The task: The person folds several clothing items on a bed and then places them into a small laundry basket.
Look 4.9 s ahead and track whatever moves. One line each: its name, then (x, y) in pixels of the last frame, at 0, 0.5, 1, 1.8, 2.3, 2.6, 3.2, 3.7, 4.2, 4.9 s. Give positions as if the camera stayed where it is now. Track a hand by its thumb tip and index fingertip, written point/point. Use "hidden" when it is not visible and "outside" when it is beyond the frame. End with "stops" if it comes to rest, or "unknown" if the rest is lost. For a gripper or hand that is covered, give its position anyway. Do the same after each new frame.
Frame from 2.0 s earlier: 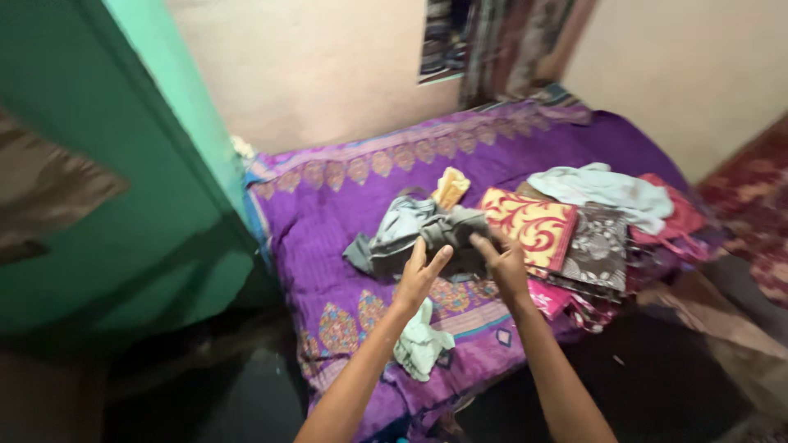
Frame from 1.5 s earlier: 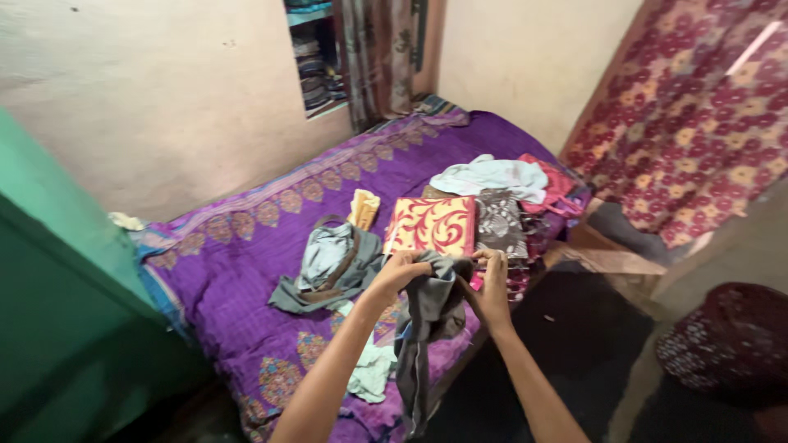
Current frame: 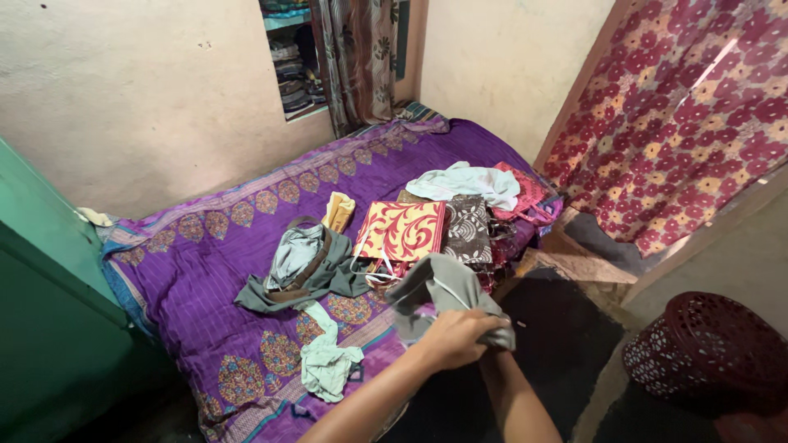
grey trousers: (441, 293) (484, 343) (504, 360) (397, 299) (438, 290) (439, 323) (466, 302) (442, 314) (397, 296) (472, 300)
left hand: (484, 345)/(507, 322) (492, 332)/(491, 300) (515, 347)/(501, 355) (335, 268)/(325, 279) (423, 298)/(422, 220) (407, 248)/(388, 216) (422, 287)/(432, 286) (384, 260)/(386, 259) (453, 300)/(452, 282) (496, 331)/(504, 317)
right hand: (439, 303)/(440, 298) (448, 308)/(447, 301) (460, 306)/(456, 296) (549, 283)/(537, 273) (457, 306)/(465, 269) (473, 261)/(458, 265) (512, 263)/(476, 261) (499, 296)/(500, 300) (426, 306)/(413, 290) (474, 297)/(465, 277)

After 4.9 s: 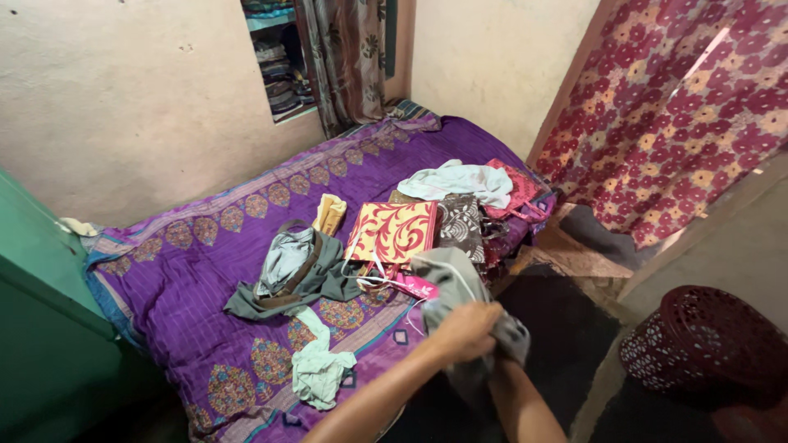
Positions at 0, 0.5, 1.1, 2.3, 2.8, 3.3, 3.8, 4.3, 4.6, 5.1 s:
grey trousers: (465, 302) (489, 358) (422, 290) (399, 286) (381, 300) (438, 319) (462, 301) (582, 278) (660, 250) (683, 266)
left hand: (488, 333)/(496, 318) (478, 328)/(488, 310) (323, 251)/(310, 252) (299, 223)/(298, 214) (402, 262)/(404, 228) (362, 272)/(365, 261) (487, 263)/(492, 246) (581, 338)/(557, 273) (653, 348)/(630, 315) (608, 222)/(619, 227)
right hand: (468, 298)/(459, 278) (514, 285)/(509, 264) (631, 262)/(630, 240) (562, 292)/(562, 276) (409, 260)/(398, 230) (449, 250)/(445, 249) (495, 291)/(491, 280) (631, 229)/(639, 219) (767, 229)/(749, 215) outside/(782, 330)

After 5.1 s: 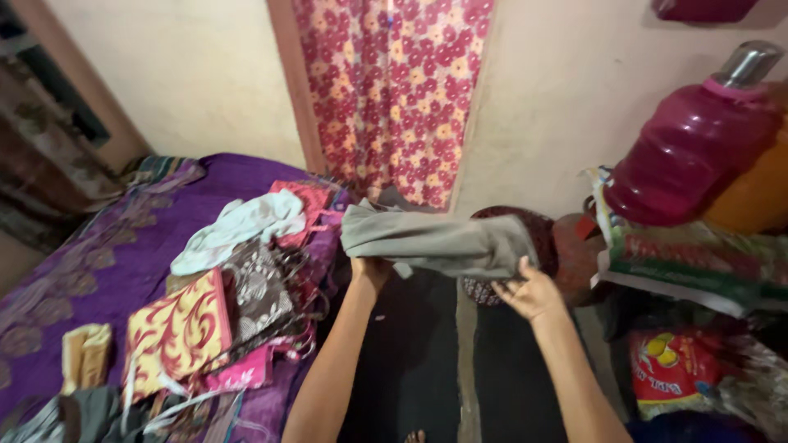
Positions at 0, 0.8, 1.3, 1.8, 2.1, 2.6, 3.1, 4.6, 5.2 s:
grey trousers: (437, 242) (480, 260) (522, 232) (550, 250) (505, 263) (505, 289) (500, 292) (513, 229) hidden
maroon perforated basket lid: (523, 228) (523, 228) (523, 228) (523, 228) (523, 228) (523, 228) (515, 227) (539, 206) (518, 223)
left hand: (366, 233)/(380, 229) (466, 243)/(474, 250) (519, 228)/(512, 217) (543, 255)/(533, 244) (508, 269)/(500, 266) (507, 296)/(501, 284) (512, 291)/(507, 287) (512, 244)/(492, 245) (489, 271)/(484, 275)
right hand: (528, 257)/(516, 257) (488, 236)/(494, 231) (531, 235)/(534, 212) (562, 241)/(539, 223) (533, 247)/(530, 244) (508, 264)/(501, 252) (516, 265)/(504, 253) (545, 211)/(551, 213) (505, 255)/(502, 243)

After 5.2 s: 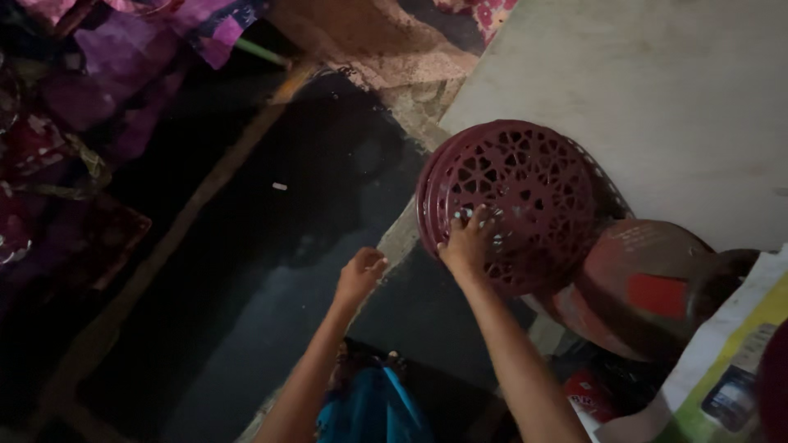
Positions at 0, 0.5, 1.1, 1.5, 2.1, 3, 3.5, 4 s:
maroon perforated basket lid: (508, 206) (499, 201) (481, 223) (481, 223) hidden hidden hidden hidden
red bag with white flowers: (108, 244) (108, 244) (108, 244) (108, 244) hidden hidden hidden (81, 387)
left hand: (384, 261)/(379, 256) (357, 277)/(343, 254) (243, 309)/(197, 271) (86, 385)/(20, 350) outside (75, 377)/(24, 384) (107, 379)/(69, 385) (83, 436)/outside
right hand: (441, 243)/(455, 217) (423, 242)/(445, 207) (263, 297)/(258, 247) (138, 369)/(131, 317) outside (111, 296)/(103, 279) (129, 283)/(127, 272) (60, 430)/(51, 425)

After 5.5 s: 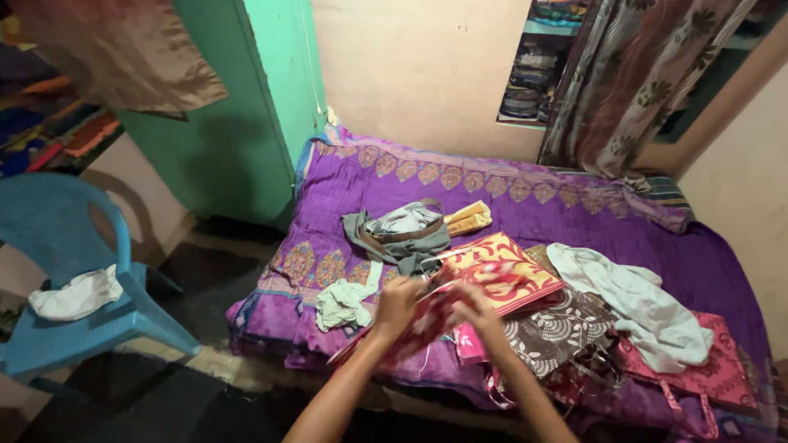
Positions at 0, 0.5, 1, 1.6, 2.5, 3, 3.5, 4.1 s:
red bag with white flowers: (431, 308) (486, 277) (486, 264) stops
light green shirt: (345, 303) (345, 303) (345, 303) (345, 303) (345, 303) (354, 303) (358, 252) (379, 215)
left hand: (421, 291)/(426, 284) (445, 319)/(453, 317) (344, 337)/(353, 321) (299, 331)/(312, 300) (327, 320)/(337, 302) (334, 325)/(331, 307) (344, 278)/(339, 249) (373, 247)/(376, 207)
right hand: (455, 305)/(451, 287) (551, 323)/(554, 331) (431, 311)/(433, 308) (359, 312)/(367, 307) (347, 322)/(347, 315) (351, 314)/(355, 300) (364, 247)/(368, 237) (384, 200)/(397, 186)

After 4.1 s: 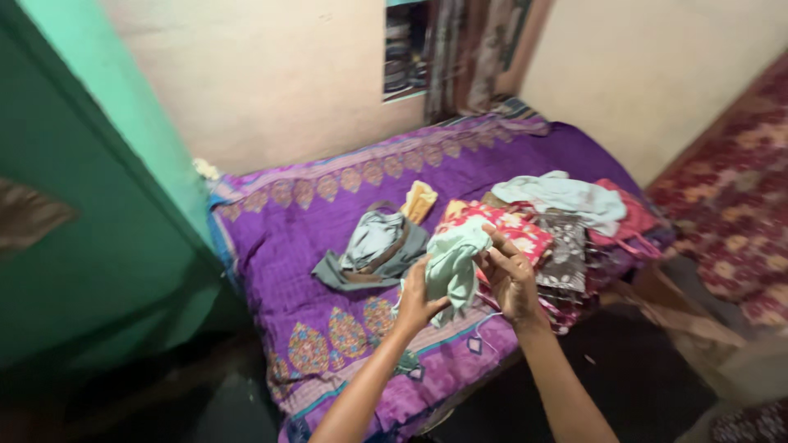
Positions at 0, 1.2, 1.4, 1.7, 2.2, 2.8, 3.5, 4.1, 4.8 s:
light green shirt: (456, 265) (636, 383) (680, 418) outside (710, 417) (709, 436) (660, 412) (670, 401) (662, 406)
left hand: (451, 300)/(428, 256) (616, 308)/(638, 325) (642, 341)/(617, 341) (729, 400)/(718, 362) (608, 329)/(611, 333) (708, 395)/(702, 361) (674, 353)/(676, 337) (655, 349)/(665, 340) (654, 377)/(646, 366)
right hand: (494, 251)/(485, 226) (684, 395)/(687, 364) (763, 408)/(768, 378) (780, 422)/(767, 372) outside (768, 412)/(744, 384) (680, 412)/(667, 391) (700, 409)/(703, 382) (701, 395)/(689, 373)

